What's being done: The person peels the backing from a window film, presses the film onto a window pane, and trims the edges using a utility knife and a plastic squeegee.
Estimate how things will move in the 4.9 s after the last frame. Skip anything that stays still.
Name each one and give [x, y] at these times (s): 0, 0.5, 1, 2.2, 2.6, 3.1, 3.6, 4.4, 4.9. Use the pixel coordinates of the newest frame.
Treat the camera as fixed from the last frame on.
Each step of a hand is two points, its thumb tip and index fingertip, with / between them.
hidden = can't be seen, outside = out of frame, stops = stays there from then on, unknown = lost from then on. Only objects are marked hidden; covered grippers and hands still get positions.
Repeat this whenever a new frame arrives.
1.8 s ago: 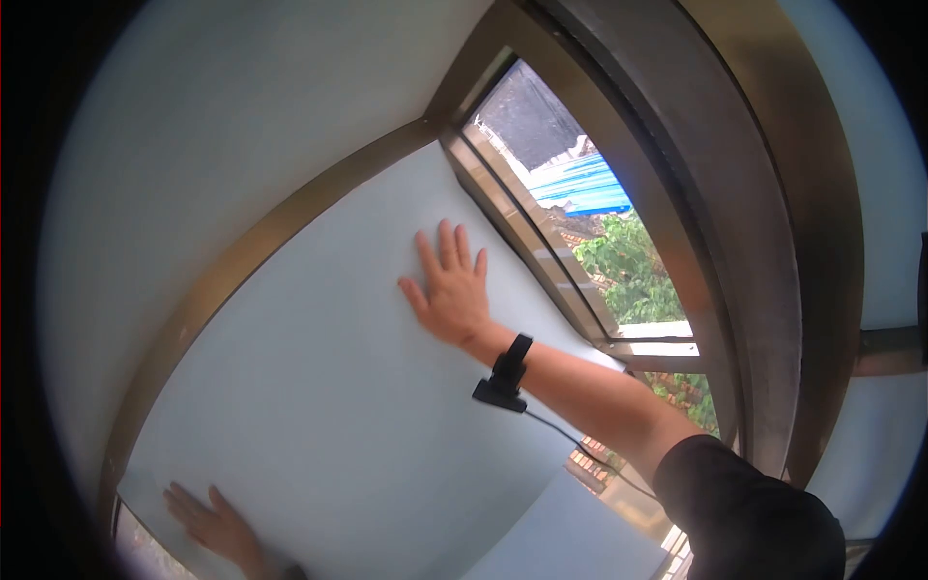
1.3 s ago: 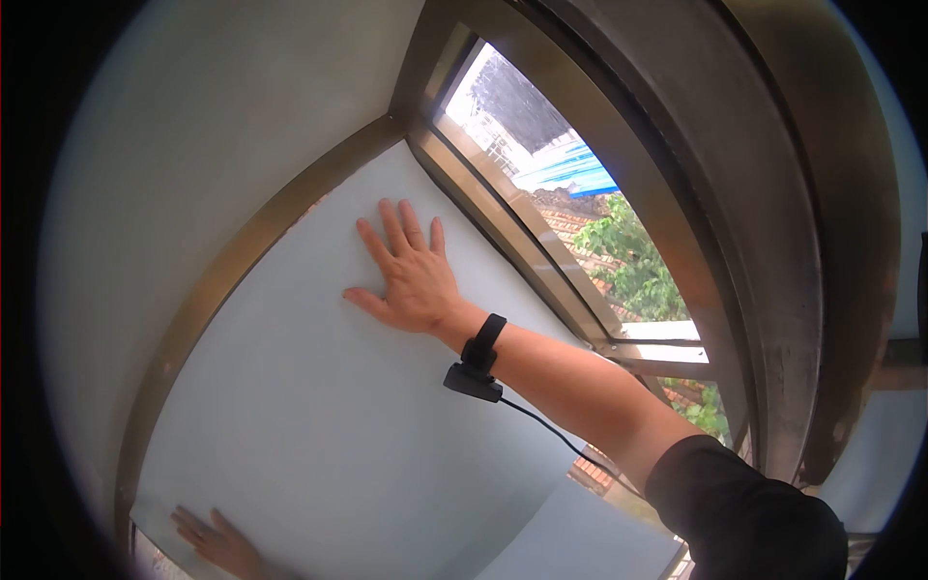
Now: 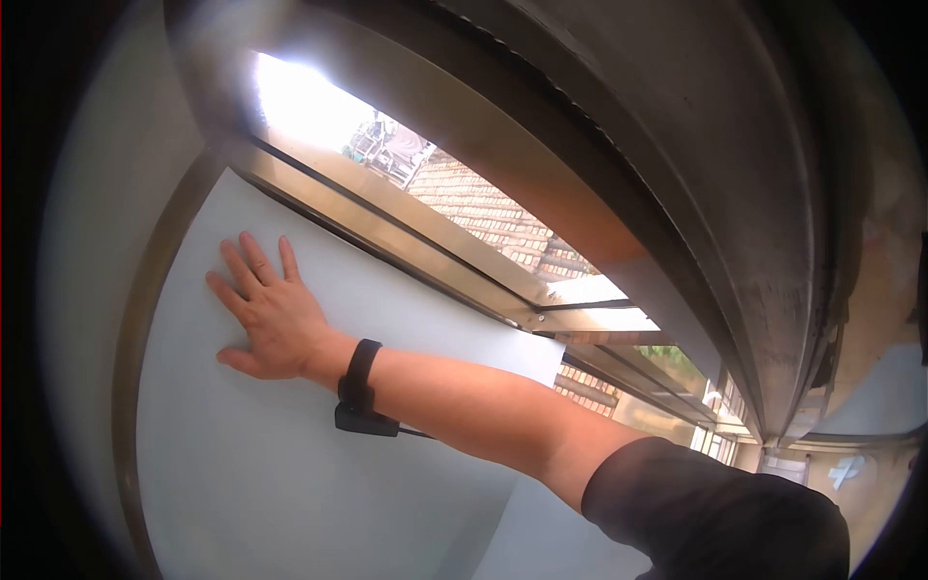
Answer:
pale blue window film sheet: [297, 438] [301, 439] [290, 438] [273, 461] [306, 415] [276, 456] [281, 458] [285, 475] [290, 509]

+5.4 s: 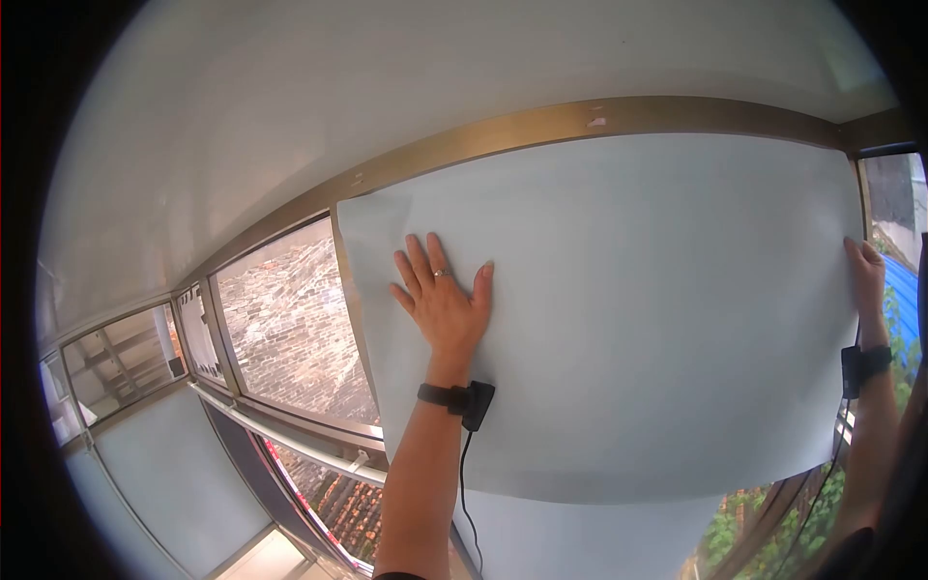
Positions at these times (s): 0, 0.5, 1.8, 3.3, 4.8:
pale blue window film sheet: [631, 312] [630, 316] [656, 312] [677, 292] [627, 302]
right hand: [850, 242]/[846, 247] [849, 242]/[844, 245] [838, 258]/[845, 222] [772, 228]/[805, 188] [776, 218]/[799, 180]

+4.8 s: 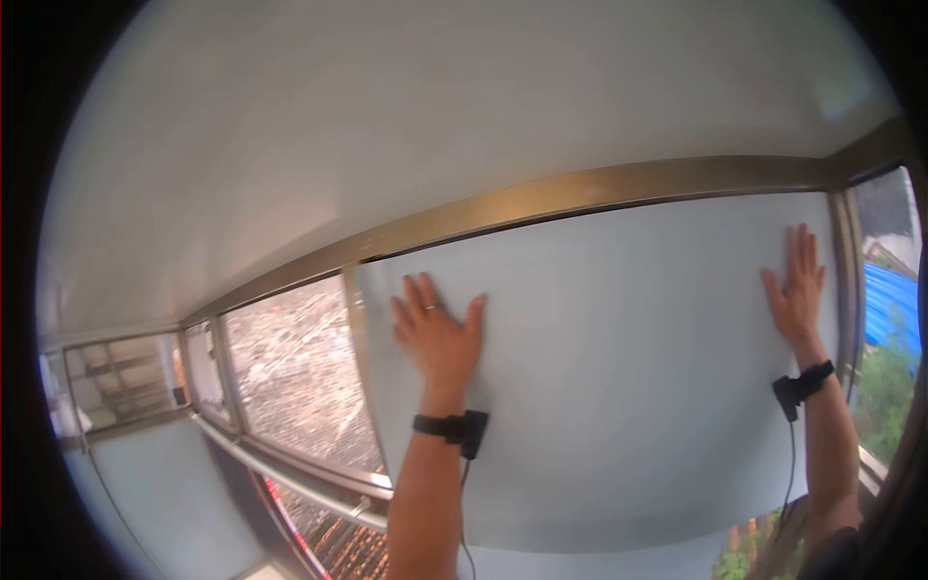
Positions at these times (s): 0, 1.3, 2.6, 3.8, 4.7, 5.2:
pale blue window film sheet: [616, 370] [680, 358] [656, 371] [650, 386] [606, 400] [592, 405]
right hand: [768, 271]/[791, 228] [746, 270]/[756, 225] [781, 262]/[815, 230] [709, 280]/[740, 229] [729, 265]/[744, 221] [725, 268]/[741, 224]

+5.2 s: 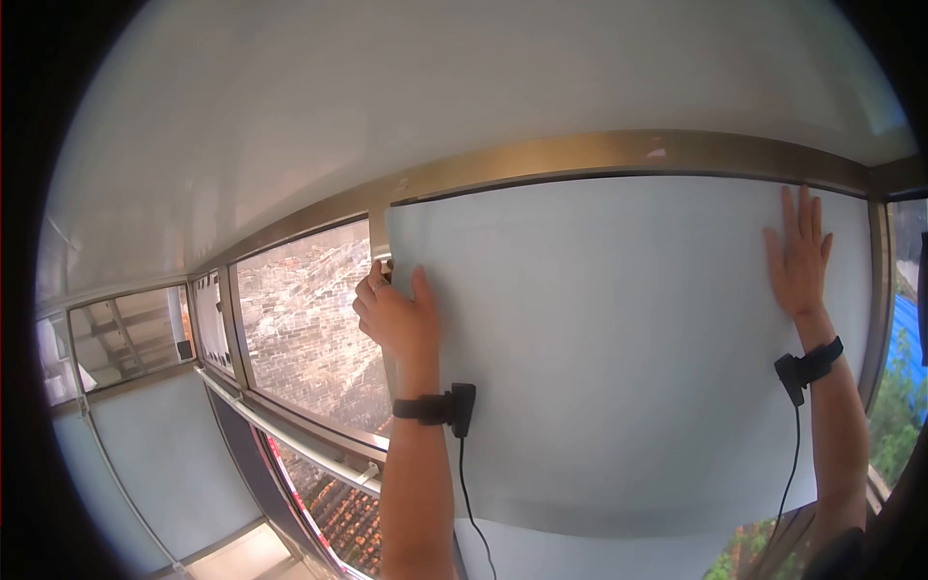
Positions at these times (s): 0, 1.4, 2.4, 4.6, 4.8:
pale blue window film sheet: [645, 348] [649, 351] [625, 345] [611, 340] [611, 340]
left hand: [415, 273]/[374, 264] [585, 287]/[561, 230] [498, 212]/[437, 204] outside outside
right hand: [770, 230]/[785, 191] [604, 255]/[597, 213] unknown

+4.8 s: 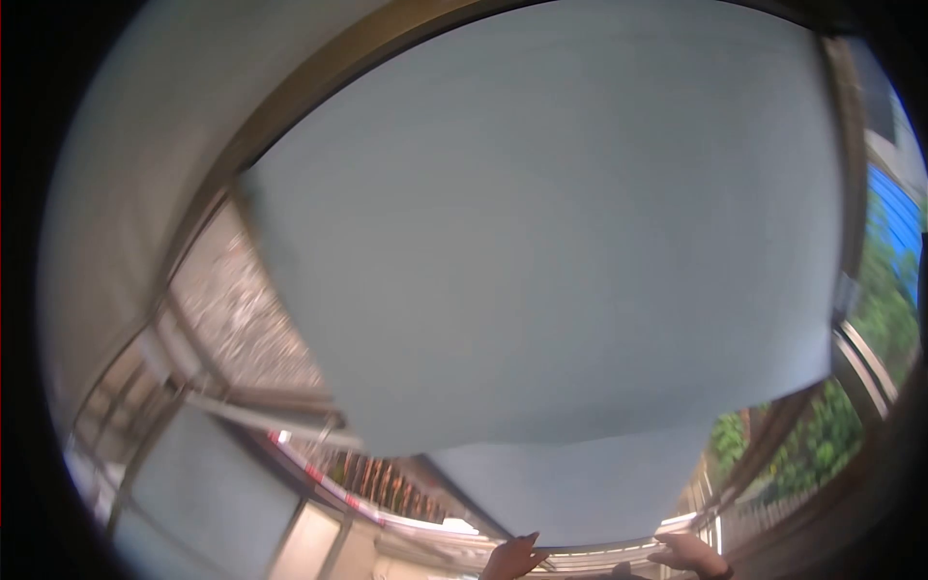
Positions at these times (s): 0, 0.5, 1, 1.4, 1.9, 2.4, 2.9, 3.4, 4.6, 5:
pale blue window film sheet: [558, 225] [558, 225] [558, 225] [558, 225] [558, 225] [513, 255] [504, 243] [500, 250] [486, 252] [503, 248]
left hand: [543, 553]/[534, 534] [511, 534]/[502, 518] [459, 505]/[456, 499] [376, 469]/[365, 462] [337, 437]/[320, 418] [341, 427]/[329, 410] stops
right hand: [648, 558]/[653, 537] [619, 550]/[626, 526] [564, 565]/[576, 540] [589, 528]/[605, 481] [324, 246]/[289, 200] [324, 232]/[287, 201] [279, 223]/[259, 191] [294, 259]/[274, 230] [427, 434]/[415, 383] [482, 452]/[462, 409]

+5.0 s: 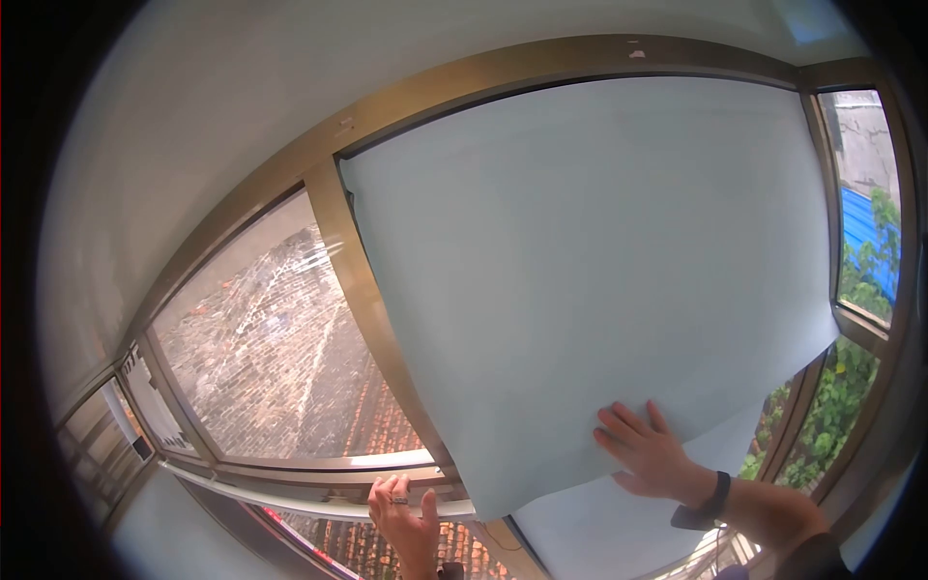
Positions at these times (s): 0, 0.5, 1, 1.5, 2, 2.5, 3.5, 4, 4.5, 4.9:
left hand: [434, 491]/[405, 480] [434, 491]/[406, 480] [433, 491]/[405, 480] [434, 491]/[406, 479] [434, 491]/[406, 477] [428, 489]/[406, 474] outside outside outside outside
right hand: [619, 475]/[599, 436] [617, 476]/[602, 438] [610, 479]/[602, 440] [613, 479]/[611, 438] [485, 397]/[479, 390] [573, 448]/[552, 432] outside outside stops

